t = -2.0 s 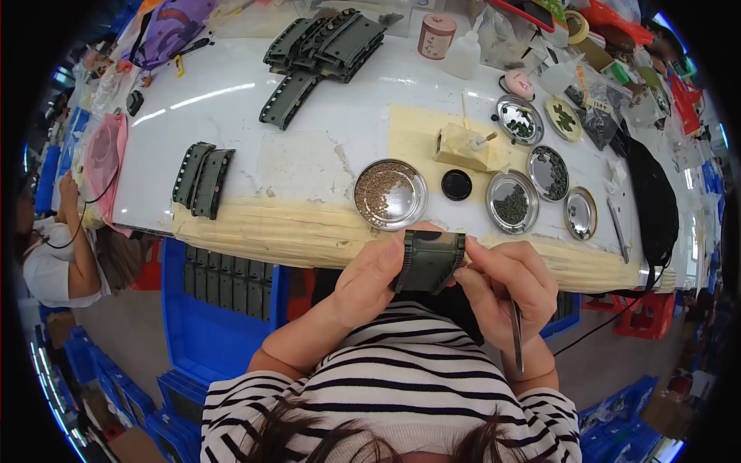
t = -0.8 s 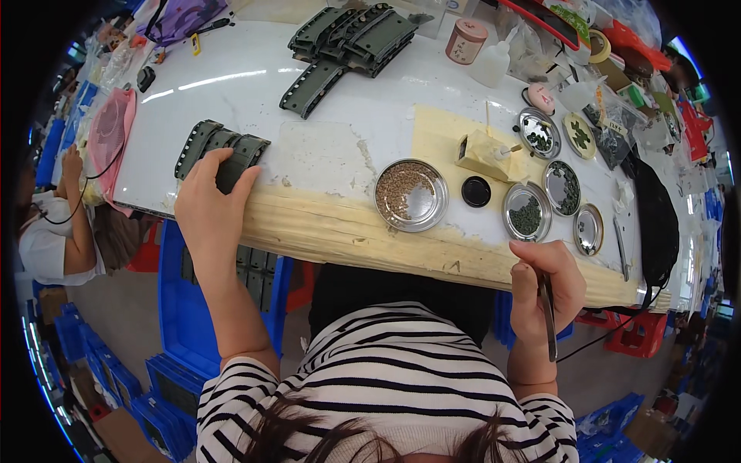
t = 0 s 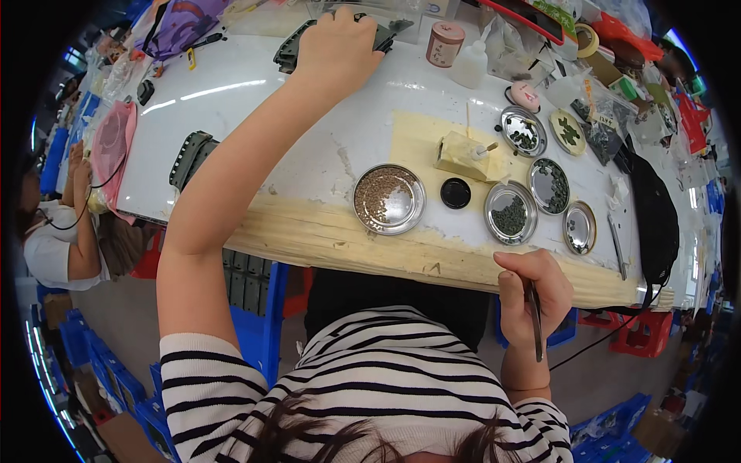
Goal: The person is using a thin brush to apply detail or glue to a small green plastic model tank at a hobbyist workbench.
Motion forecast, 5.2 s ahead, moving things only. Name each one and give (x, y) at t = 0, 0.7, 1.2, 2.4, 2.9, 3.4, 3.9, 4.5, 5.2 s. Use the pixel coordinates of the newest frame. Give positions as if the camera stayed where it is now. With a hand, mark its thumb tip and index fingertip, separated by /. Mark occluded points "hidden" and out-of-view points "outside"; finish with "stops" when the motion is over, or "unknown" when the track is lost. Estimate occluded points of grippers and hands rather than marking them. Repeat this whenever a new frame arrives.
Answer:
green model tank hull: (376, 38) (414, 255) (428, 289) (433, 273) (415, 260) (420, 259) (429, 270) (443, 270) (433, 273)
metal tweezers: (535, 313) (497, 278) (510, 291) (578, 293) (576, 257) (563, 215) (555, 212) (515, 295) (514, 282)
left hand: (375, 53)/(359, 36) (399, 286)/(379, 270) (390, 386)/(430, 228) (427, 275)/(437, 251) (411, 259)/(418, 232) (417, 256)/(420, 232) (424, 273)/(435, 225) (428, 235)/(448, 260) (420, 232)/(426, 274)
right hand: (496, 268)/(501, 257) (443, 263)/(440, 223) (449, 284)/(442, 264) (616, 284)/(529, 253) (561, 225)/(551, 216) (536, 202)/(528, 198) (528, 199)/(527, 197) (462, 311)/(461, 262) (466, 284)/(458, 263)

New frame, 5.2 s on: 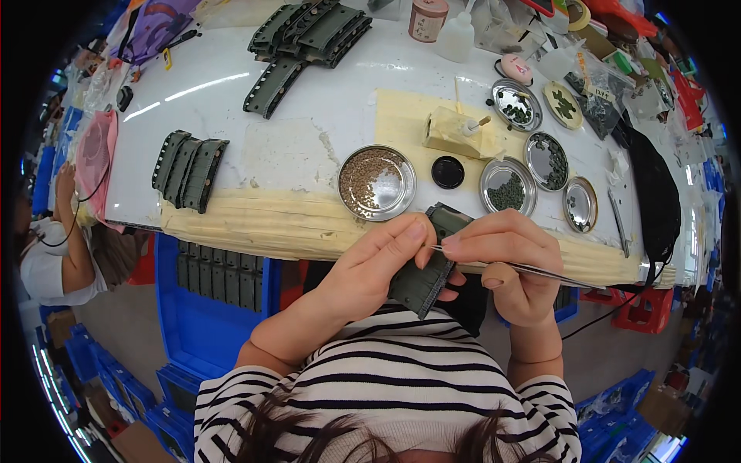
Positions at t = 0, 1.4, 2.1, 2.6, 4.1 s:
green model tank hull: (428, 262) (424, 264) (375, 239) (346, 233) (369, 217)
metal tweezers: (518, 267) (511, 270) (525, 199) (513, 196) (528, 244)
left hand: (413, 217)/(422, 261) (412, 218)/(422, 259) (375, 260)/(371, 211) (343, 255)/(327, 209) (352, 209)/(374, 180)
right hand: (465, 271)/(456, 249) (462, 265)/(449, 248) (490, 181)/(479, 177) (473, 179)/(470, 173) (514, 235)/(470, 225)

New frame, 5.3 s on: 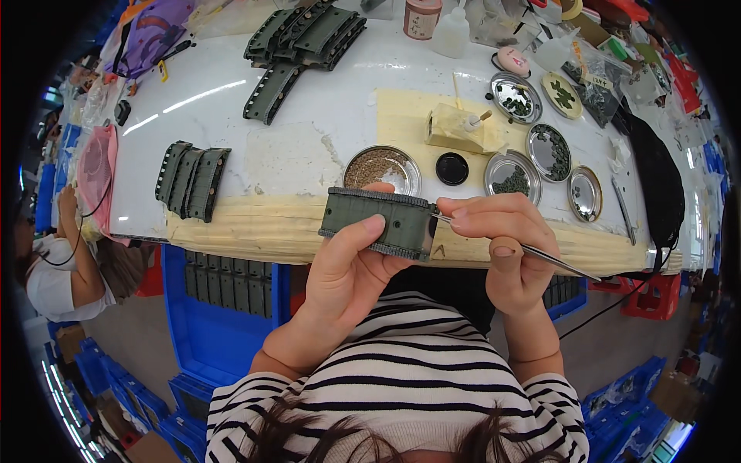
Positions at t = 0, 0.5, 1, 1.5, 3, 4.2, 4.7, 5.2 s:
metal tweezers: (519, 247) (511, 262) (507, 270) (509, 275) (506, 293) (505, 290) (504, 294) (510, 285)
right hand: (476, 240)/(459, 222) (471, 254)/(455, 234) (465, 272)/(452, 243) (459, 280)/(453, 245) (450, 307)/(449, 263) (454, 302)/(452, 265) (455, 291)/(451, 271) (467, 290)/(457, 267)

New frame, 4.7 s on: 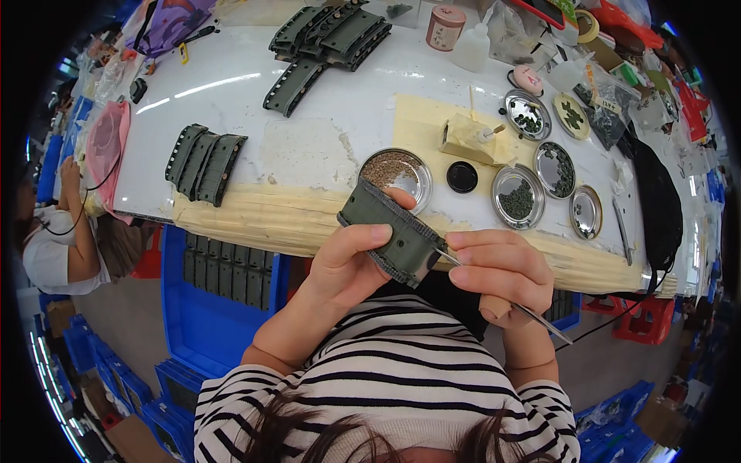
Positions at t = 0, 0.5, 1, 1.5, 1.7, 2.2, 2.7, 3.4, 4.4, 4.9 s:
green model tank hull: (391, 230) (385, 231) (336, 224) (340, 217) (341, 215) (358, 215) (360, 215) (398, 218) (408, 220) (410, 221)
metal tweezers: (506, 296) (512, 288) (470, 192) (457, 174) (455, 176) (464, 179) (461, 182) (489, 236) (505, 230) (503, 228)
left hand: (375, 228)/(402, 193) (364, 229)/(395, 193) (336, 229)/(357, 190) (341, 214)/(320, 156) (325, 203)/(336, 176) (333, 192)/(353, 199) (338, 193)/(358, 201) (385, 198)/(404, 206) (397, 201)/(419, 199) (391, 198)/(418, 200)
right hand: (459, 291)/(458, 270) (472, 290)/(464, 267) (428, 188)/(426, 180) (418, 173)/(418, 169) (417, 172)/(417, 168) (428, 179)/(427, 175) (427, 182)/(424, 177) (415, 235)/(419, 201) (456, 217)/(440, 203) (454, 218)/(439, 204)

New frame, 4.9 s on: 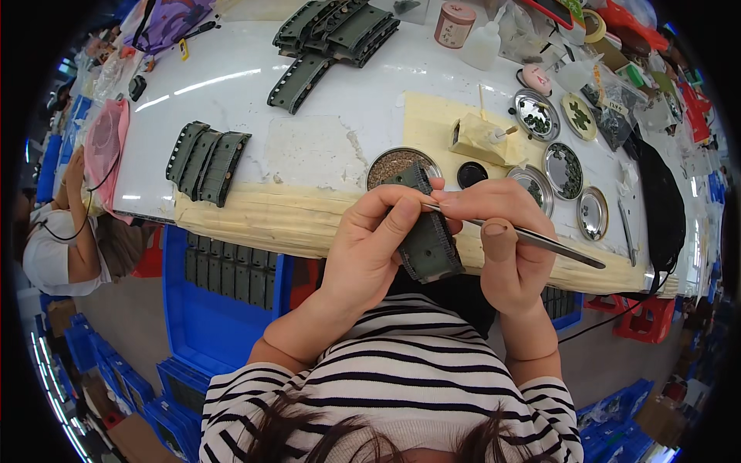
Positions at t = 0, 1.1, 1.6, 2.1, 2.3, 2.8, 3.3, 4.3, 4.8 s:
green model tank hull: (423, 223) (384, 216) (376, 213) (394, 202) (396, 205) (397, 203) (400, 202) (399, 200) (418, 203)
metal tweezers: (518, 233) (534, 205) (527, 203) (518, 282) (518, 278) (515, 275) (516, 278) (512, 282) (515, 311)
left hand: (403, 200)/(430, 202) (389, 227)/(383, 173) (356, 198)/(361, 160) (378, 189)/(388, 158) (384, 188)/(386, 159) (384, 187)/(388, 160) (383, 188)/(396, 162) (388, 186)/(389, 159) (394, 178)/(424, 154)
right hand: (470, 222)/(453, 207) (500, 184)/(494, 180) (495, 184)/(491, 179) (475, 278)/(461, 260) (475, 275)/(461, 254) (472, 271)/(459, 250) (484, 273)/(463, 246) (484, 277)/(461, 249) (465, 304)/(467, 282)

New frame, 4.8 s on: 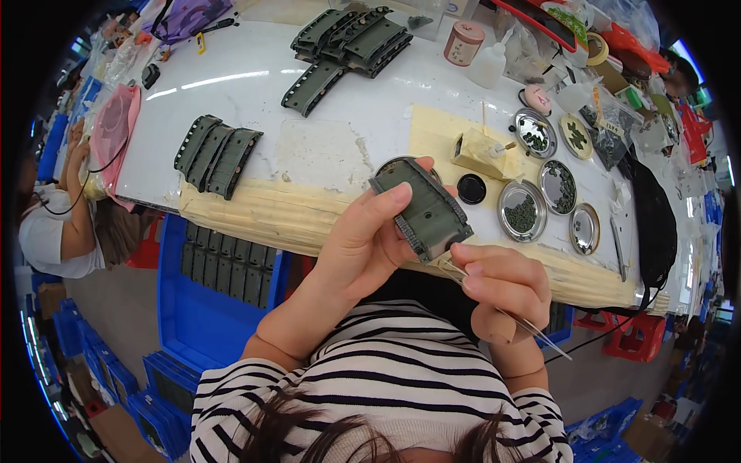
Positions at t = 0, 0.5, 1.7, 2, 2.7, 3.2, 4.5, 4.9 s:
green model tank hull: (420, 208) (439, 209) (433, 206) (432, 205) (452, 222) (456, 210) (422, 217) (420, 214)
metal tweezers: (508, 310) (485, 331) (484, 322) (484, 322) (529, 247) (529, 237) (525, 301) (523, 298)
left hand: (401, 183)/(428, 164) (425, 188)/(452, 164) unknown
right hand: (461, 304)/(464, 281) (436, 334)/(453, 284) (435, 319)/(448, 280) (437, 326)/(450, 280) (466, 240)/(505, 235) (469, 222)/(504, 222) (475, 288)/(489, 263) (476, 283)/(486, 259)

